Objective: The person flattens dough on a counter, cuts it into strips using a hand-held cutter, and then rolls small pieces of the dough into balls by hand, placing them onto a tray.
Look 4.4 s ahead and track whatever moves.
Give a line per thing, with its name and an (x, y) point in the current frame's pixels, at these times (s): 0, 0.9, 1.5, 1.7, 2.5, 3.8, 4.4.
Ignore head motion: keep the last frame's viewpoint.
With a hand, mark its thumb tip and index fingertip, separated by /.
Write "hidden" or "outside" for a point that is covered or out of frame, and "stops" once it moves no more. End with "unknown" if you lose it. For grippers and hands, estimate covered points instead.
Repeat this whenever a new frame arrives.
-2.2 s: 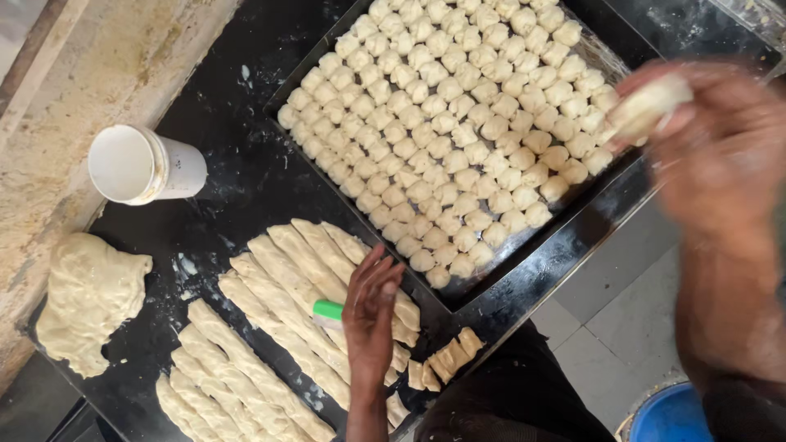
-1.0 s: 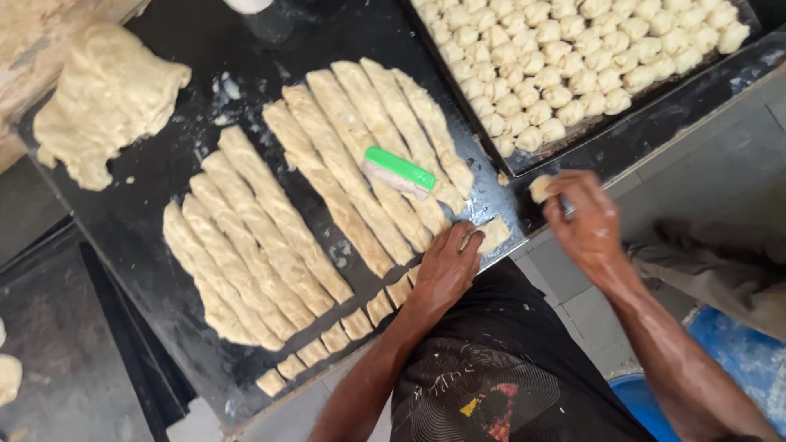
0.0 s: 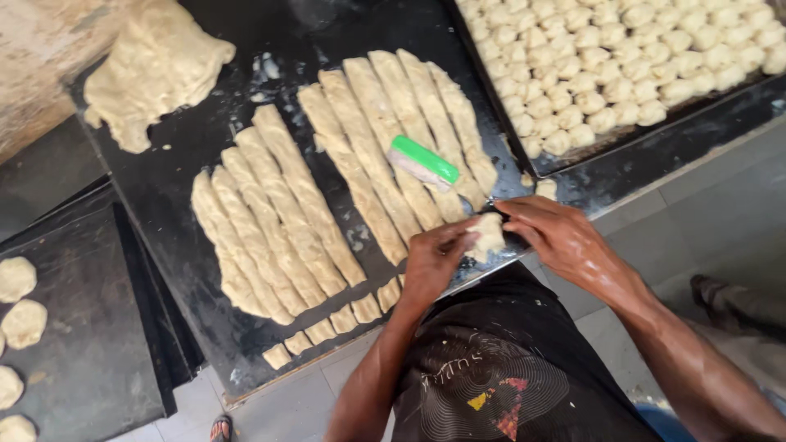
clump of dough pieces: (486, 236) (322, 213) (354, 255) (344, 267) (422, 236) hidden hidden
left hand: (480, 242)/(477, 217) (320, 212)/(311, 201) (364, 261)/(365, 239) (346, 272)/(352, 244) (415, 241)/(416, 228) (434, 229)/(440, 215) (386, 234)/(397, 216)
right hand: (511, 232)/(502, 208) (353, 249)/(336, 243) (356, 262)/(348, 252) (360, 281)/(341, 277) (427, 251)/(411, 223) (564, 219)/(564, 203) (475, 269)/(474, 241)

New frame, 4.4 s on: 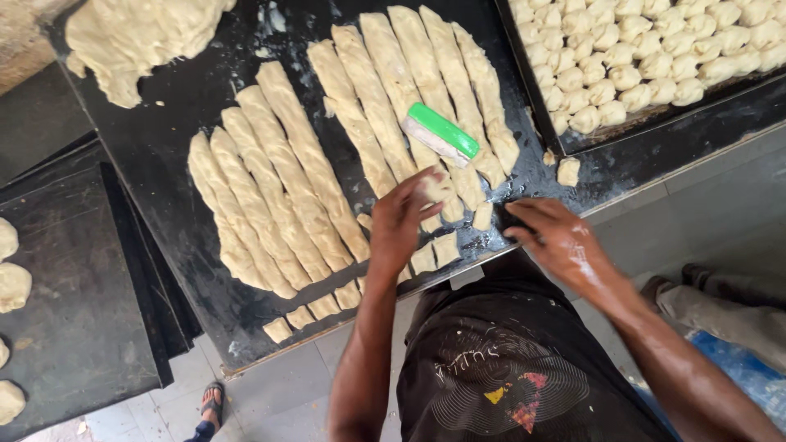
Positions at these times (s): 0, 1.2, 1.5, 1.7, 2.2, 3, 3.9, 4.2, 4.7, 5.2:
clump of dough pieces: (435, 188) (385, 255) (394, 235) (458, 319) (499, 196) hidden hidden hidden hidden hidden
clump of dough pieces: hidden hidden hidden hidden hidden hidden (358, 237) (365, 233) (377, 230) (452, 299)
left hand: (420, 190)/(431, 173) (386, 260)/(395, 236) (395, 248)/(379, 215) (393, 226)/(385, 211) (479, 199)/(490, 191) (448, 230)/(441, 214) (342, 250)/(350, 231) (367, 232)/(363, 215) (377, 238)/(383, 212) (401, 227)/(394, 206)
right hand: (509, 236)/(511, 206) (401, 253)/(390, 233) (413, 233)/(403, 222) (457, 285)/(443, 283) (500, 211)/(493, 194) outside (433, 173)/(425, 156) (406, 219)/(399, 213) (402, 245)/(383, 239) (444, 271)/(448, 272)

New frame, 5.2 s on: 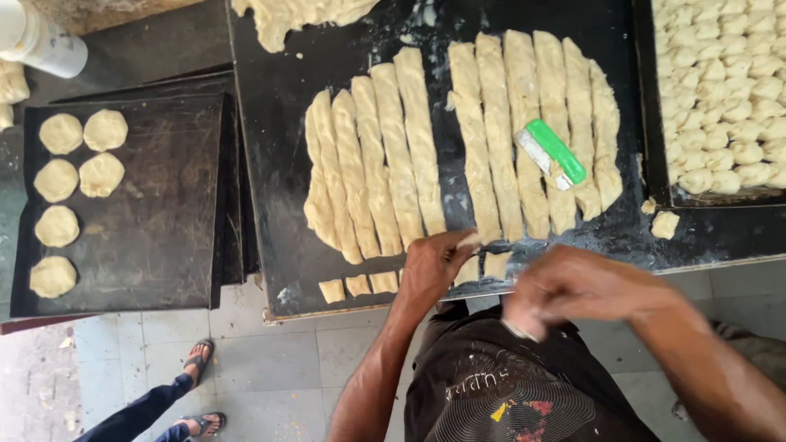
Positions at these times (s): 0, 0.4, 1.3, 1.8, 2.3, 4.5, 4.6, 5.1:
clump of dough pieces: hidden hidden (503, 290) (472, 258) (507, 253) outside (755, 130) hidden
left hand: (475, 246)/(473, 224) (554, 233)/(567, 226) (509, 309)/(518, 289) (476, 267)/(474, 247) (503, 262)/(500, 228) (423, 261)/(424, 247) (424, 267)/(425, 255) (371, 341)/(369, 329)
right hand: (522, 296)/(524, 299) (579, 257)/(578, 228) outside (592, 219)/(576, 195) (523, 260)/(527, 247) outside (726, 133)/(730, 103) outside

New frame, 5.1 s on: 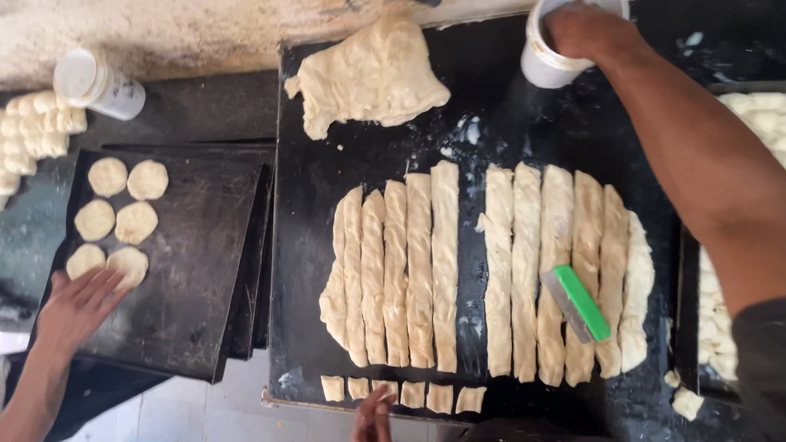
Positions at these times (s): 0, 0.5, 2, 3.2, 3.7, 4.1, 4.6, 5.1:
left hand: (379, 402)/(379, 388) (378, 397)/(378, 383) (508, 331)/(516, 317) (663, 414)/(700, 411) (583, 277)/(595, 256) (537, 305)/(545, 290) (557, 355)/(559, 339) (659, 369)/(663, 330)
right hand: (543, 38)/(547, 23) (537, 56)/(542, 51) (766, 176)/outside (695, 143)/(698, 101) (690, 218)/(708, 167) outside outside (738, 285)/(697, 332)

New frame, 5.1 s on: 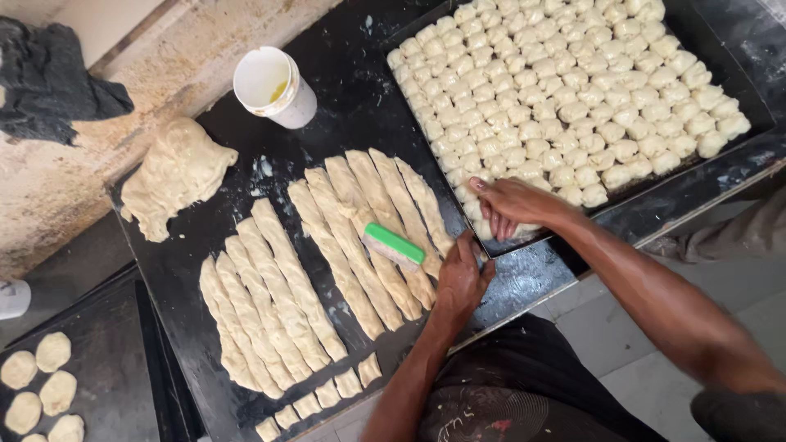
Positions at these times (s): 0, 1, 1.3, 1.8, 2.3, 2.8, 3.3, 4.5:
left hand: (490, 266)/(472, 235) (364, 267)/(353, 250) (354, 285)/(343, 269) (364, 305)/(355, 287) (419, 309)/(419, 288) (401, 313)/(399, 291) (391, 301)/(390, 280) (385, 299)/(379, 285)
right hand: (478, 174)/(492, 222) (511, 35)/outside (586, 23)/outside (602, 152)/(631, 101) (468, 226)/(488, 236) (464, 177)/(480, 216) (468, 217)/(472, 212) (410, 116)/(399, 88)

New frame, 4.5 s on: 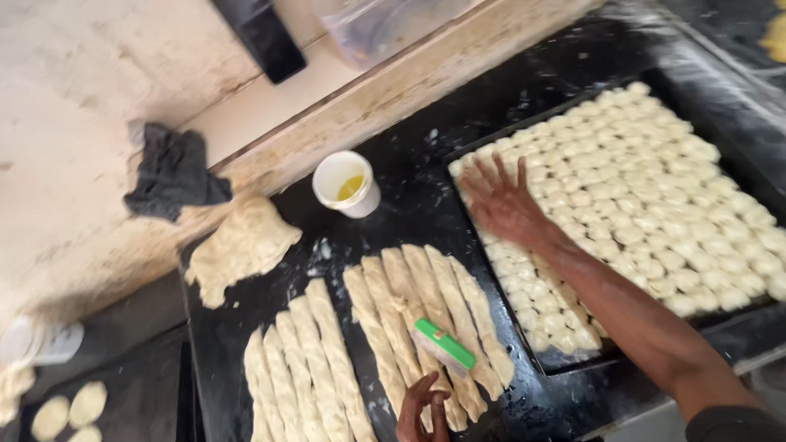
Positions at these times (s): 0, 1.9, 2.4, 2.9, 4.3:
black baking tray of dough balls: (626, 221) (569, 210) (405, 294) outside outside
left hand: (433, 390)/(427, 374) (467, 246)/(463, 258) outside outside outside

